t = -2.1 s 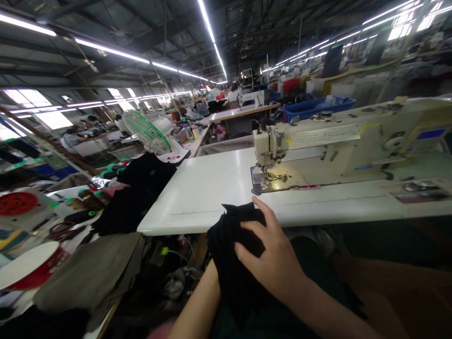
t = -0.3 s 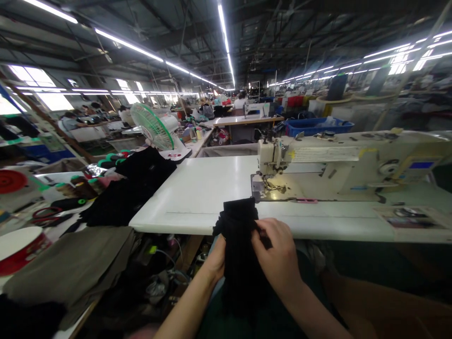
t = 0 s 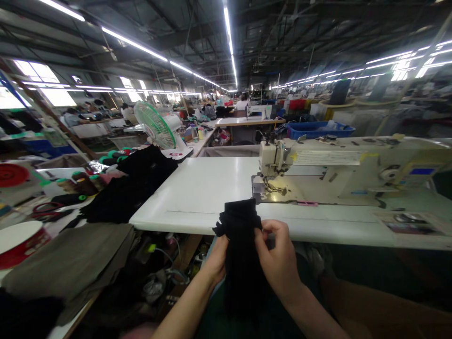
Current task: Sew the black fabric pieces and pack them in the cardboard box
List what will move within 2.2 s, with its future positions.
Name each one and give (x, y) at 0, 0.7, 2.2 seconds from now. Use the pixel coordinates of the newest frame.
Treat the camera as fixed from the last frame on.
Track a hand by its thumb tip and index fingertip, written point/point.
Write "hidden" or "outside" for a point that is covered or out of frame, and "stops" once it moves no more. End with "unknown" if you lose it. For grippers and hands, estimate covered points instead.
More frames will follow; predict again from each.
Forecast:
right hand: (262, 230)/(262, 229) (263, 234)/(249, 232) (260, 226)/(266, 220)

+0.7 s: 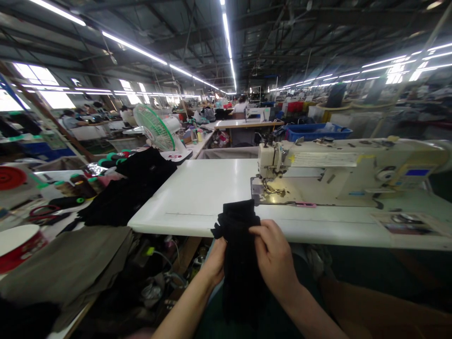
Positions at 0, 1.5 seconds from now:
right hand: (262, 235)/(248, 234) (259, 228)/(264, 222)

